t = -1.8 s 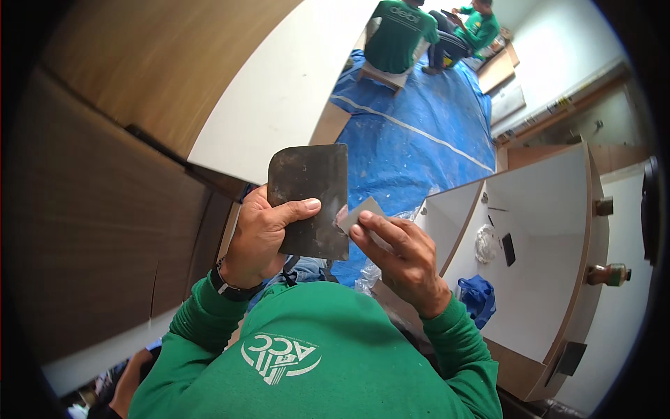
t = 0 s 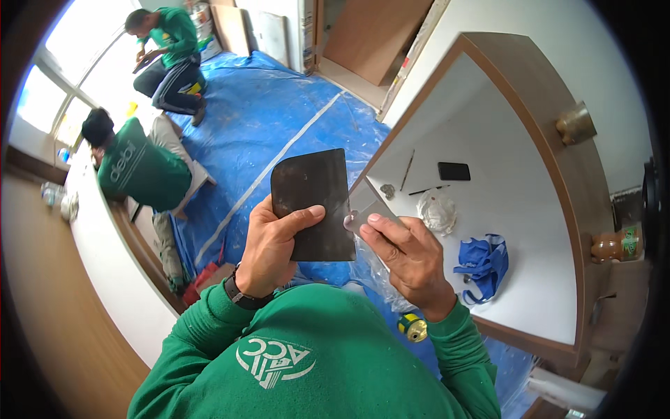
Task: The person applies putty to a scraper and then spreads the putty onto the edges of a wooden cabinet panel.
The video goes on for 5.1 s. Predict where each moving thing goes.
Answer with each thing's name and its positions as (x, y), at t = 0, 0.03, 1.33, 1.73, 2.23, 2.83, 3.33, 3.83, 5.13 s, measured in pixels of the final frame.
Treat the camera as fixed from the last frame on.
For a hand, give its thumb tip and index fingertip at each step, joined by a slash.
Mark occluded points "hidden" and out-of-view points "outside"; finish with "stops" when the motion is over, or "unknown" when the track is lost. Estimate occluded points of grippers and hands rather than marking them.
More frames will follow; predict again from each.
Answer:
large metal scraper plate with rounded corner: (313, 205) (301, 190) (320, 157) (334, 133) (350, 149) (343, 166) (344, 169) (344, 164) (343, 171)
small metal putty scraper: (371, 212) (358, 198) (333, 173) (338, 186) (340, 196) (351, 186) (351, 184) (354, 192) (349, 193)
left hand: (321, 211)/(322, 192) (311, 198)/(314, 181) (319, 159)/(321, 154) (330, 133)/(335, 128) (348, 145)/(354, 144) (343, 164)/(351, 161) (343, 170)/(349, 167) (344, 164)/(349, 162) (342, 170)/(350, 168)
right hand: (390, 246)/(373, 228) (381, 237)/(362, 217) (330, 189)/(332, 171) (335, 196)/(335, 188) (339, 197)/(342, 190) (351, 196)/(345, 184) (349, 193)/(346, 184) (349, 201)/(350, 193) (348, 204)/(344, 193)

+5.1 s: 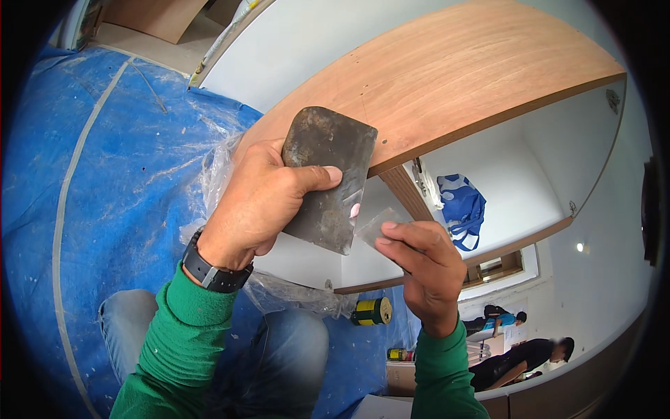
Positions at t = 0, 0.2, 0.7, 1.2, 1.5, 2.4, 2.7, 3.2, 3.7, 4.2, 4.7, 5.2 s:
large metal scraper plate with rounded corner: (326, 178) (327, 167) (341, 164) (326, 147) (324, 157) (286, 146) (299, 161) stops
small metal putty scraper: (383, 230) (400, 234) (379, 233) (375, 205) (396, 210) (410, 217) (402, 205) (400, 192) (395, 202) (396, 193) stops
left hand: (339, 177)/(341, 161) (342, 168)/(343, 151) (344, 161)/(344, 146) (334, 143)/(337, 136) (335, 151)/(338, 146) (270, 124)/(290, 128) (286, 140)/(304, 144) (290, 144)/(306, 148) stops
right hand: (396, 256)/(382, 239) (402, 250)/(405, 224) (398, 217)/(385, 202) (372, 230)/(375, 208) (398, 241)/(393, 220) (409, 241)/(393, 223) (401, 233)/(387, 213) (398, 223)/(390, 204) (395, 233)/(388, 215) (394, 223)/(386, 206) (394, 223)/(389, 210) (396, 222)/(391, 210)

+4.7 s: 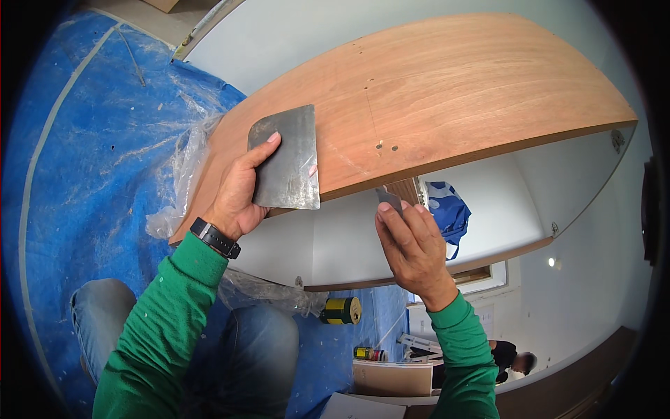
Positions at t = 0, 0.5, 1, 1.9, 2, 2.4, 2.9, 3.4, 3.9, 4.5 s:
large metal scraper plate with rounded corner: (287, 159) (287, 159) (284, 159) (283, 158) (283, 158) (291, 151) (334, 174) (288, 156) stops
small metal putty scraper: (390, 201) (393, 202) (395, 235) (391, 204) (391, 200) (420, 226) (376, 227) (395, 220) (401, 214) (404, 202)
left hand: (277, 136)/(295, 142) (275, 135)/(294, 143) (274, 135)/(293, 142) (275, 138)/(288, 139) (275, 137)/(288, 139) (281, 128)/(301, 133) (323, 148)/(338, 147) (271, 133)/(290, 138) (273, 136)/(294, 141) (275, 133)/(295, 140)
right hand: (388, 236)/(383, 221) (389, 235)/(385, 222) (383, 258)/(379, 248) (394, 213)/(404, 205) (395, 209)/(405, 202) (418, 235)/(429, 226) (370, 251)/(377, 235) (394, 224)/(399, 217) (399, 216)/(405, 208) (402, 210)/(406, 202)

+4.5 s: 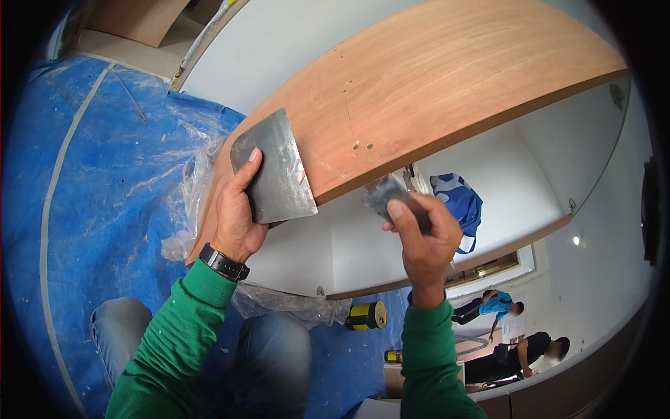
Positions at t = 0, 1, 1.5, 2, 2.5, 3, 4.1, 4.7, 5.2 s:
large metal scraper plate with rounded corner: (274, 170) (269, 165) (303, 173) (298, 175) (277, 169) stops
small metal putty scraper: (394, 200) (381, 235) (375, 239) (370, 251) (401, 237) (396, 218) (398, 225) (393, 215) (395, 216)
left hand: (258, 151)/(282, 154) (249, 147)/(267, 145) (293, 151)/(308, 149) (293, 147)/(311, 148) (263, 152)/(281, 153) stops
right hand: (392, 208)/(396, 200) (374, 240)/(382, 237) (381, 259)/(377, 243) (384, 267)/(366, 255) (402, 256)/(385, 241) (397, 239)/(379, 222) (394, 244)/(383, 230) stops

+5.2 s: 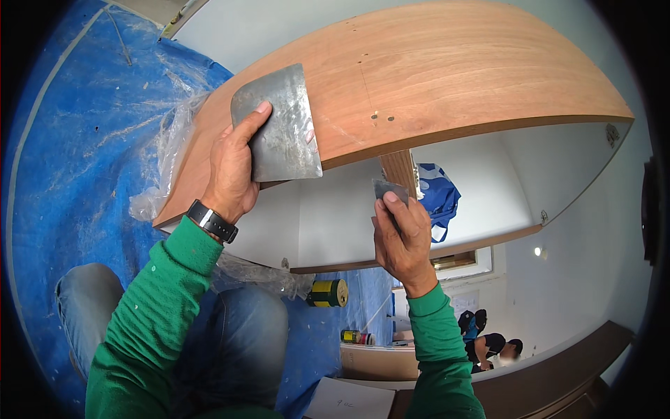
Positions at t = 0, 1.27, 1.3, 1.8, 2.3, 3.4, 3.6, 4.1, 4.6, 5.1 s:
small metal putty scraper: (392, 194) (398, 210) (399, 215) (397, 194) (404, 187) (415, 221) (400, 220) (401, 198) (391, 198) (410, 213)
right hand: (384, 221)/(378, 204) (389, 231)/(392, 215) (388, 236)/(393, 218) (400, 195)/(396, 190) (404, 192)/(400, 189) (421, 240)/(424, 208) (392, 241)/(394, 216) (394, 218)/(385, 196) (395, 221)/(382, 203) (409, 219)/(415, 209)

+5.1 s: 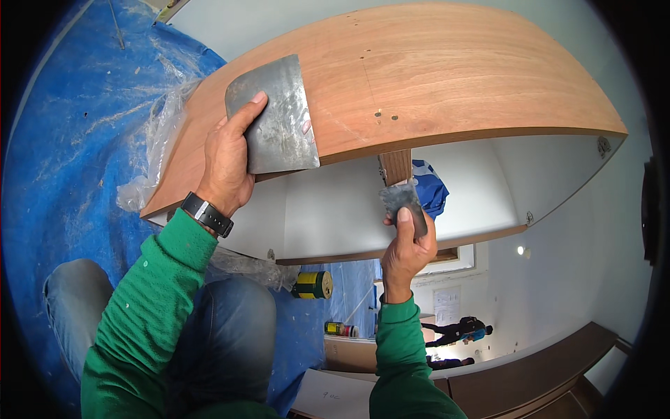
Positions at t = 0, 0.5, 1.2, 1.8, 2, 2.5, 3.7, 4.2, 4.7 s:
large metal scraper plate with rounded corner: (274, 117) (276, 119) (277, 120) (276, 119) (272, 118) (249, 80) hidden (39, 109) (62, 105)
small metal putty scraper: (403, 207) (400, 201) (403, 199) (401, 193) (400, 178) (340, 160) (123, 196) (106, 218) (116, 228)
left hand: (262, 95)/(273, 101) (263, 97)/(274, 103) (264, 99)/(275, 103) (263, 99)/(275, 105) (261, 98)/(274, 103) (220, 49)/(244, 53) unknown
right hand: (402, 213)/(407, 204) (402, 203)/(408, 196) (401, 203)/(408, 197) (400, 194)/(409, 187) (401, 185)/(411, 178) (348, 182)/(346, 157) (126, 200)/(129, 194) (111, 227)/(108, 214) (119, 238)/(116, 225)

